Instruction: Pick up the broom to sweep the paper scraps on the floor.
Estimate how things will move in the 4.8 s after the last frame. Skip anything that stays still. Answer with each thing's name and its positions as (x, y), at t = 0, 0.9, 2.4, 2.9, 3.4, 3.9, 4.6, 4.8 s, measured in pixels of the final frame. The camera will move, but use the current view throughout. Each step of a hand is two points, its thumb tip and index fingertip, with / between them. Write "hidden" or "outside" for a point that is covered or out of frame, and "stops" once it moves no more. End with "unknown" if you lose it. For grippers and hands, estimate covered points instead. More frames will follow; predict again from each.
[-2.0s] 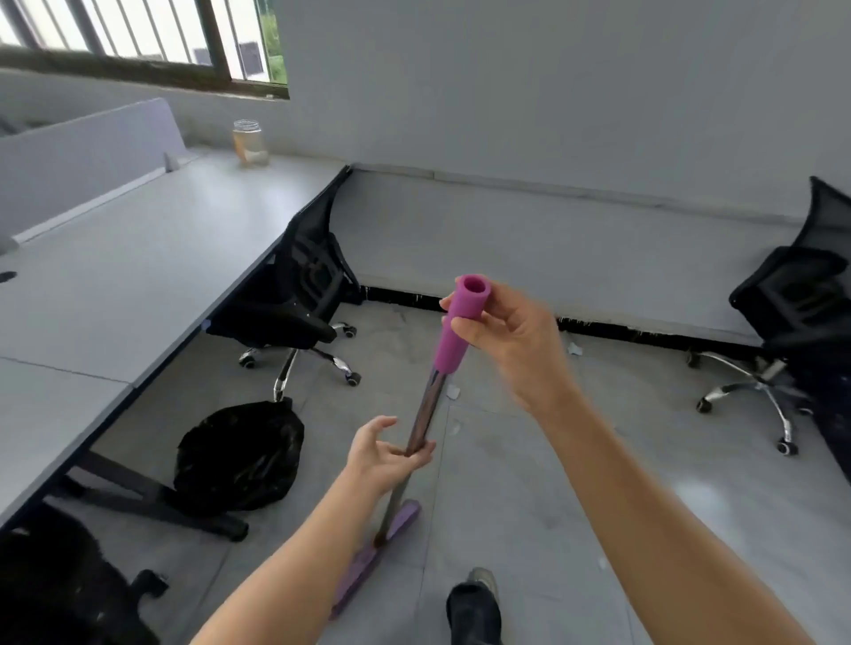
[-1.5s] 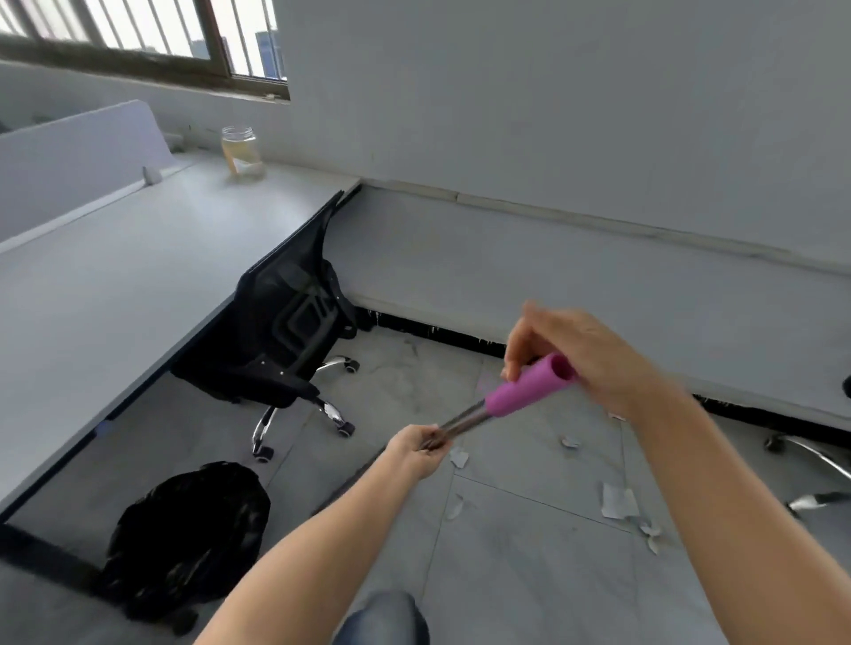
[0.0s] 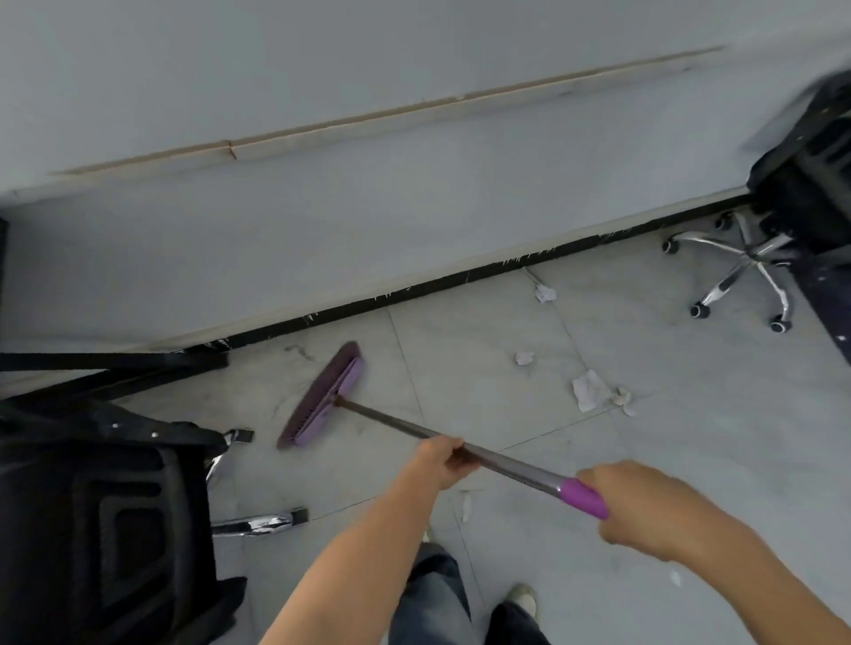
purple broom with metal handle: (423, 432) (775, 414) (710, 442) outside outside outside outside outside
large white paper scrap: (589, 390) (589, 390) (589, 390) (634, 463) (668, 570) stops
small white paper scrap: (545, 293) (683, 325) (582, 357) (600, 459) (616, 555) stops
small white paper scrap: (524, 358) (524, 358) (524, 358) outside (587, 524) stops
left hand: (462, 445)/(469, 446) (768, 450)/(772, 440) (690, 477)/(697, 477) outside outside outside outside outside
right hand: (605, 510)/(581, 500) outside (795, 587)/(770, 566) outside outside outside outside outside

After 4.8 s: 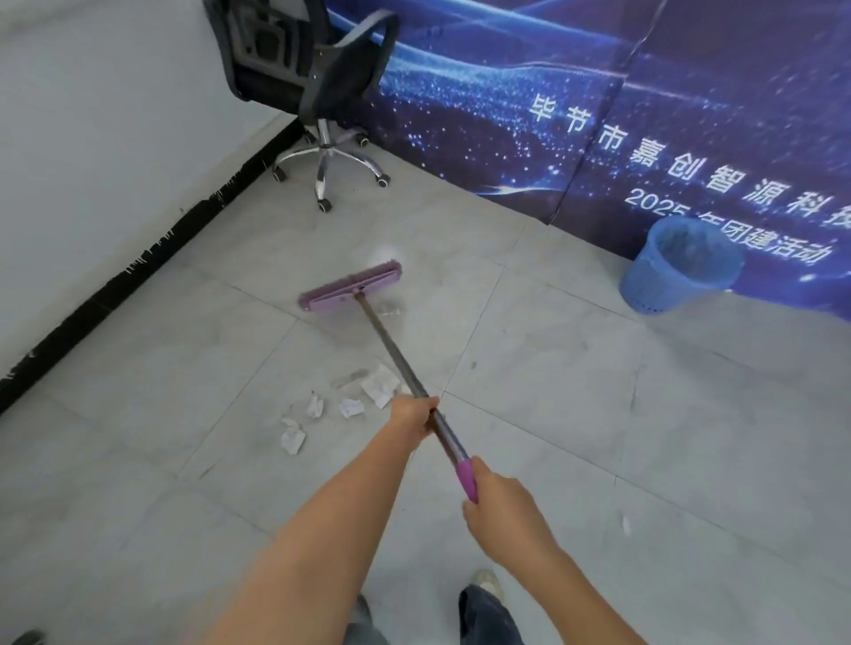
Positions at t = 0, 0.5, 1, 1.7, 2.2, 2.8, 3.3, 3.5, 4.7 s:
purple broom with metal handle: (407, 374) (503, 483) outside outside outside outside outside outside outside
large white paper scrap: (380, 386) (394, 407) (406, 535) (406, 535) (570, 611) outside outside outside outside
small white paper scrap: (315, 406) (315, 406) (315, 406) (352, 630) hidden hidden hidden hidden hidden
small white paper scrap: (293, 438) (293, 438) (293, 438) (293, 438) outside hidden hidden hidden hidden
left hand: (438, 404)/(433, 405) (528, 519)/(525, 515) (509, 640)/(505, 636) outside outside outside outside outside outside
right hand: (469, 489)/(468, 458) (625, 643)/(593, 613) outside outside outside outside outside outside outside

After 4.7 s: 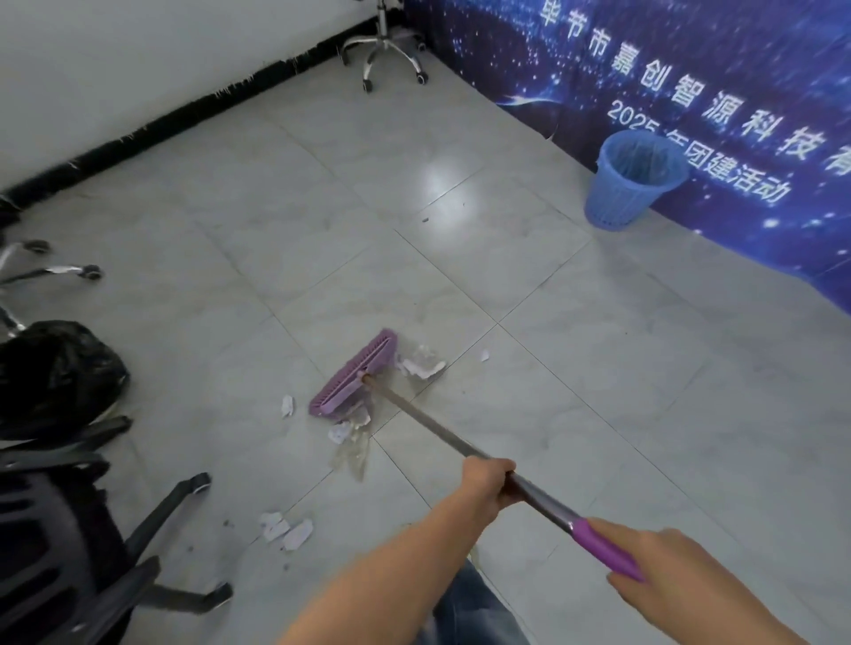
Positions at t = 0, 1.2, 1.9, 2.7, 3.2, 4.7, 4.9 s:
purple broom with metal handle: (452, 440) (347, 512) (389, 508) (383, 522) (392, 435) (332, 514) (342, 548)
left hand: (514, 472)/(504, 470) (424, 493)/(417, 492) (473, 458)/(469, 466) (454, 493)/(450, 491) (436, 471)/(436, 469) (367, 541)/(375, 533) (388, 580)/(391, 588)
right hand: (596, 549)/(559, 497) (523, 537)/(479, 523) (576, 511)/(528, 495) (562, 526)/(522, 516) (481, 560)/(471, 517) outside/(389, 631) outside

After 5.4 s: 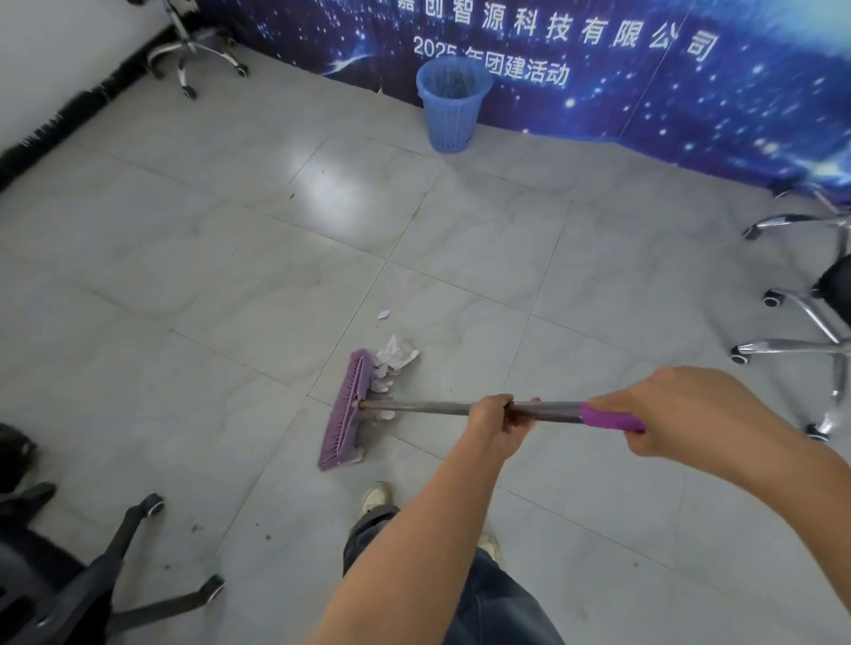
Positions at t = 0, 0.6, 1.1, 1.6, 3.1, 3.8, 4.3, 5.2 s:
purple broom with metal handle: (455, 408) (425, 355) (459, 406) (592, 582) outside outside outside outside
large white paper scrap: (396, 352) (447, 344) (454, 346) (546, 489) outside outside outside outside
left hand: (516, 402)/(513, 402) (461, 386)/(461, 382) (488, 453)/(488, 449) (622, 601)/(629, 609) outside outside outside outside
right hand: (630, 410)/(602, 412) (520, 447)/(506, 413) (544, 529)/(532, 484) outside outside outside outside outside

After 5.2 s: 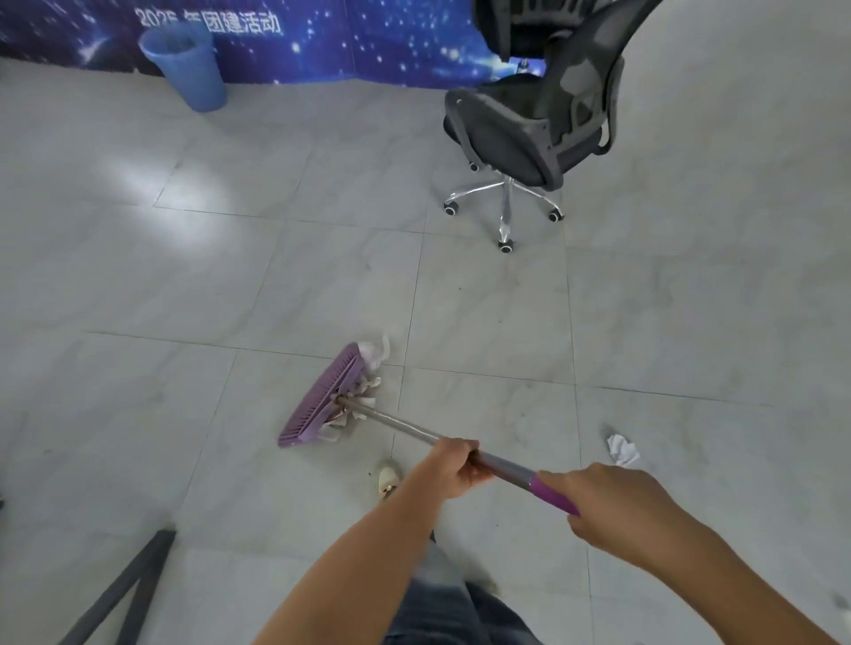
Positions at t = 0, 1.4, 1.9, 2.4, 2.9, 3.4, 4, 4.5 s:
purple broom with metal handle: (423, 434) (731, 577) (710, 532) outside outside outside outside outside
large white paper scrap: (372, 354) (567, 441) (571, 520) stops
red and white paper wrapper: (335, 420) (676, 523) (496, 462) (458, 449) stops
crumpled white paper ball: (622, 450) (622, 450) (622, 450) (723, 617) (736, 631) (747, 643) stops
left hand: (481, 450)/(484, 452) outside (698, 599)/(710, 611) outside outside outside outside outside
right hand: (573, 489)/(538, 465) outside outside outside outside outside outside outside

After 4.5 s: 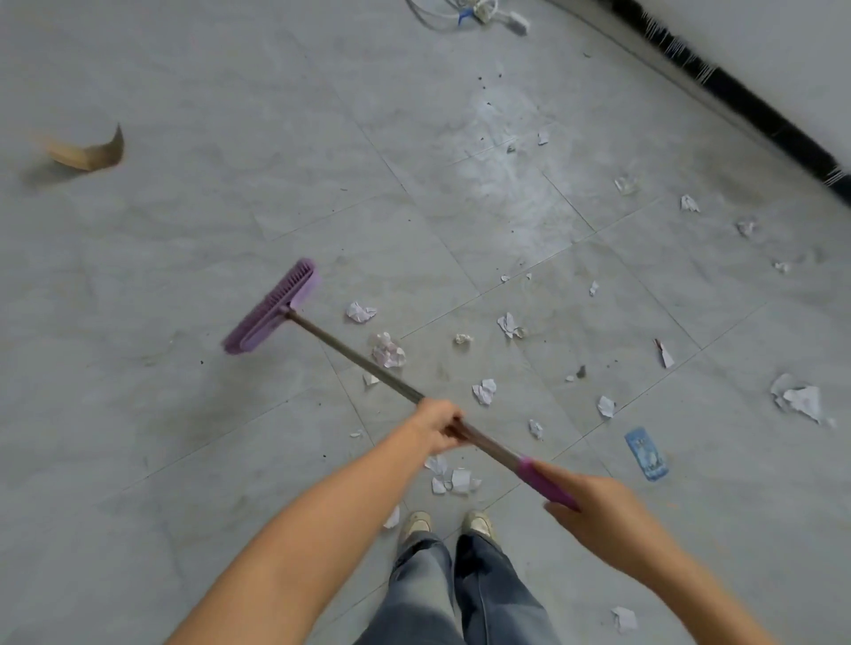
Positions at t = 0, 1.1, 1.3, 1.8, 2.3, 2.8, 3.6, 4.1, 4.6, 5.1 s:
purple broom with metal handle: (407, 391) (495, 490) (414, 490) (592, 528) outside outside outside (730, 606) outside outside
large white paper scrap: (383, 639) (383, 639) (383, 639) (383, 639) (383, 639) (383, 639) (383, 639) (480, 563) (627, 619) (627, 619)
crumpled white paper ball: (392, 516) (392, 516) (399, 518) (417, 525) (386, 506) stops
crumpled grayish paper wad: (387, 351) (387, 351) (387, 351) (492, 452) (402, 407) stops
left hand: (463, 422)/(464, 416) (542, 497)/(544, 504) (453, 490)/(458, 497) (614, 504)/(624, 508) outside outside outside (678, 524)/(683, 529) outside outside
right hand: (539, 495)/(513, 448) outside/(719, 597) (609, 574)/(555, 537) (843, 551)/(774, 541) outside outside outside outside/(840, 499) outside outside

